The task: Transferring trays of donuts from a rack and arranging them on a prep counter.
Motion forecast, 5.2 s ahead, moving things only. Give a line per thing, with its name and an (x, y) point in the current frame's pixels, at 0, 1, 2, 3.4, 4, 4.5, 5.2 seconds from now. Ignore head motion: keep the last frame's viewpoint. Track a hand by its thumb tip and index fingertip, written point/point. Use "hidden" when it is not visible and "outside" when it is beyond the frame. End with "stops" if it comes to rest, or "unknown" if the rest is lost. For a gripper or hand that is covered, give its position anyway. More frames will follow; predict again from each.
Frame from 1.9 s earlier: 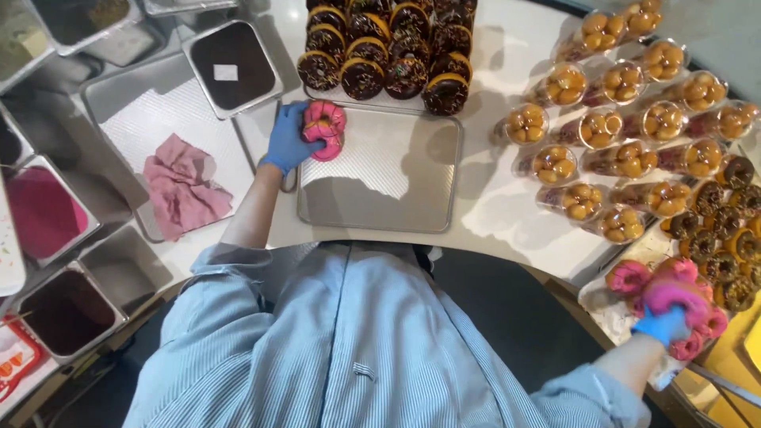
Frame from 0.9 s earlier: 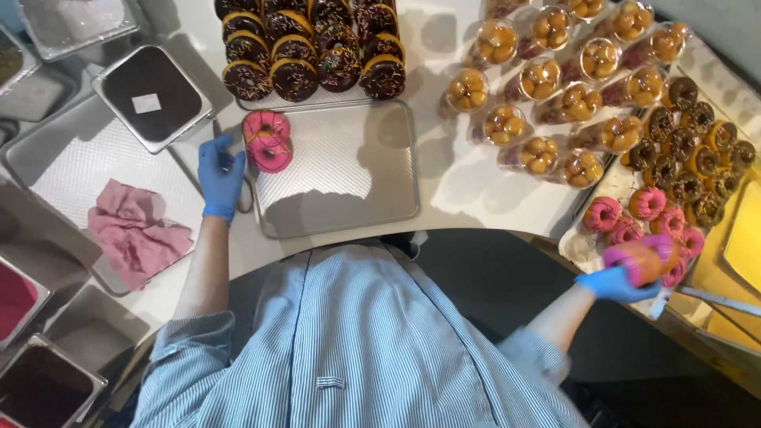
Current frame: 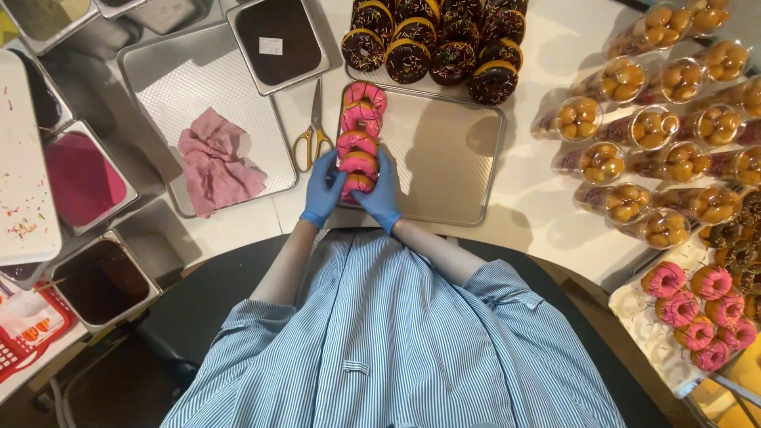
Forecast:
stack of three pink glazed donuts: (358, 165) (355, 197) stops
pair of pink glazed donuts: (669, 292) (669, 292) (625, 308) (541, 293) (392, 143) (396, 135) (415, 163)
stack of three pink glazed donuts: (706, 347) (706, 347) (670, 357) (688, 327) (710, 356) (405, 200) (399, 236)
left hand: (346, 172)/(336, 150) (607, 355)/(629, 347) (654, 324)/(664, 319) (560, 314)/(582, 277) (395, 157)/(403, 110) (397, 157)/(408, 111) (470, 177)/(466, 170)
right hand: (349, 186)/(382, 148) (617, 327)/(626, 322) (680, 371)/(713, 367) (680, 331)/(700, 307) (696, 353)/(725, 356) (393, 212)/(411, 186) (470, 237)/(485, 219)

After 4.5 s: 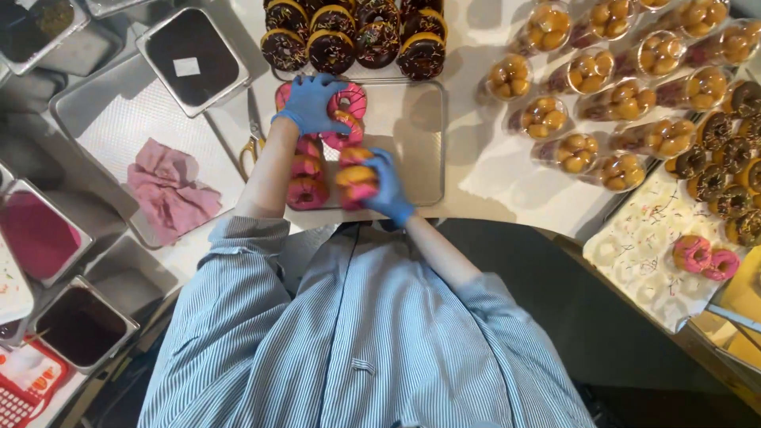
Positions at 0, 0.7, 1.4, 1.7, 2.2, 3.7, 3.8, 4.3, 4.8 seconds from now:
pair of pink glazed donuts: (344, 115) (352, 138) (352, 138) (352, 138) (352, 138) (352, 138) (352, 138) hidden hidden
stack of three pink glazed donuts: (357, 177) (353, 214) (353, 214) (353, 214) (353, 214) (353, 214) (353, 214) hidden hidden
pink glazed donut: (692, 253) (692, 253) (670, 262) (657, 270) (427, 189) (366, 156) (366, 156) (366, 156) hidden
pink glazed donut: (721, 264) (721, 264) (709, 274) (722, 291) (636, 291) (360, 183) (360, 183) (360, 183) hidden
paper-lined tray of chocolate donuts: (696, 214) (696, 214) (696, 214) (696, 214) (696, 214) (689, 229) (675, 228) (666, 255) (531, 378)
left hand: (347, 137)/(348, 88) (405, 139)/(398, 134) (683, 271)/(683, 249) (671, 273)/(671, 258) (430, 200)/(432, 178) (518, 293)/(521, 280) (536, 287)/(535, 276) (611, 261)/(628, 266) (521, 340)/(524, 342)
right hand: (355, 192)/(366, 163) (436, 201)/(447, 179) (693, 269)/(690, 275) (696, 279)/(708, 289) (618, 280)/(640, 285) (627, 322)/(625, 306) (617, 312)/(619, 300) (597, 340)/(604, 333) outside

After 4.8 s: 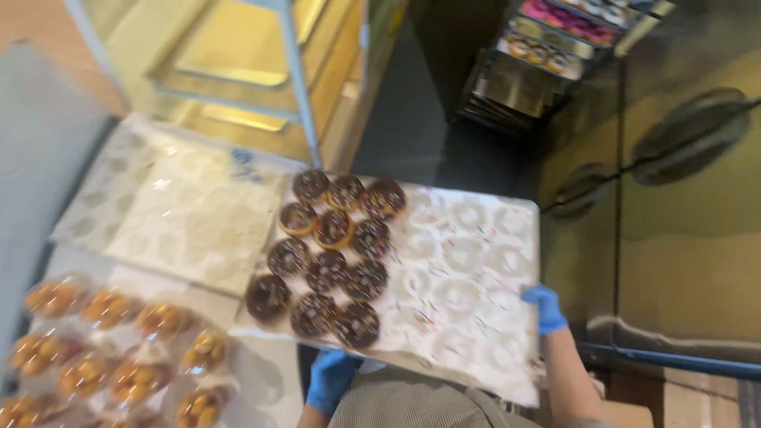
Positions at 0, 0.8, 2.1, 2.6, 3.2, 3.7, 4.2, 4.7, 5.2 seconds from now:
paper-lined tray of chocolate donuts: (392, 279) (572, 154) (569, 96) (576, 95) (571, 78) (571, 78) hidden hidden hidden
tray of pink and white mochi donuts: hidden hidden hidden hidden outside outside outside outside (581, 78)
pink mochi donut: hidden hidden hidden hidden hidden outside outside (631, 49) (562, 159)
left hand: (337, 348)/(338, 345) (512, 170)/(516, 163) (530, 66)/(532, 67) (509, 94)/(502, 95) outside outside outside (588, 38)/(573, 42) (543, 135)/(540, 157)
right hand: (528, 294)/(523, 293) (685, 230)/(666, 220) (575, 136)/(572, 135) (576, 125)/(573, 123) (604, 78)/(596, 71) (718, 26)/(709, 21) outside (745, 108)/(724, 94) (672, 165)/(651, 150)

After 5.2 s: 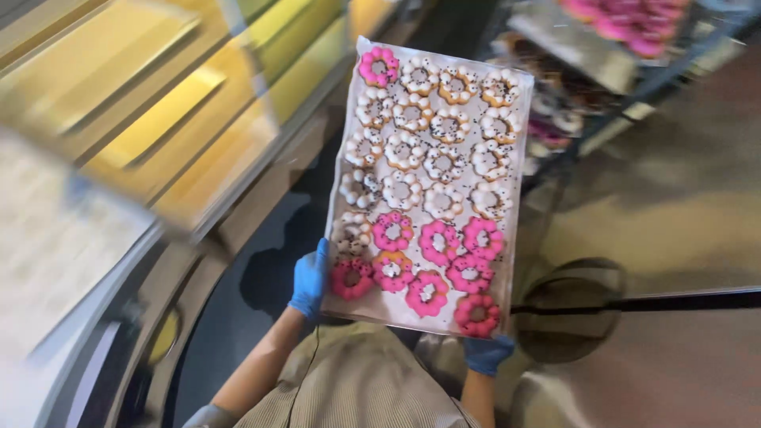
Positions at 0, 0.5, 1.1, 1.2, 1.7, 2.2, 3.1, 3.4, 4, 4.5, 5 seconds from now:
tray of pink and white mochi donuts: (426, 188) (231, 273) (42, 296) (17, 270) outside outside stops
pink mochi donut: (351, 278) (200, 397) (21, 421) outside outside outside outside outside (31, 294) (1, 316) (8, 304)
bunch of pink mochi donuts: (378, 65) (74, 225) outside outside outside outside outside (15, 239) (38, 265) (53, 269) (24, 289)
left hand: (325, 243)/(328, 265) (153, 389)/(179, 396) outside/(33, 418) outside/(18, 390) outside outside outside outside (21, 285)/(8, 289) outside outside
right hand: (506, 334)/(494, 305) (367, 334)/(347, 309) (164, 317)/(154, 294) (141, 288)/(132, 266) (121, 233)/(124, 232) outside outside (20, 237)/(15, 225) (38, 266)/(29, 246) (47, 265)/(50, 261) (21, 289)/(11, 284)

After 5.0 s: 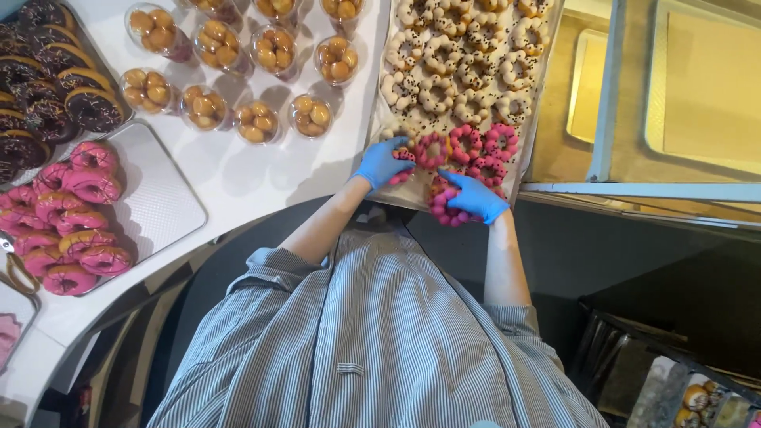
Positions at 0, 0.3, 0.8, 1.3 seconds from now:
pink mochi donut: (401, 164) (373, 188) (140, 208) (118, 194)
bunch of pink mochi donuts: (449, 203) (442, 193) (280, 218) (137, 226)
left hand: (413, 165)/(406, 137) (381, 186)/(379, 165) (149, 207)/(134, 192) (116, 199)/(110, 183)
right hand: (448, 200)/(436, 175) (444, 194)/(441, 166) (279, 221)/(275, 206) (144, 234)/(138, 202)

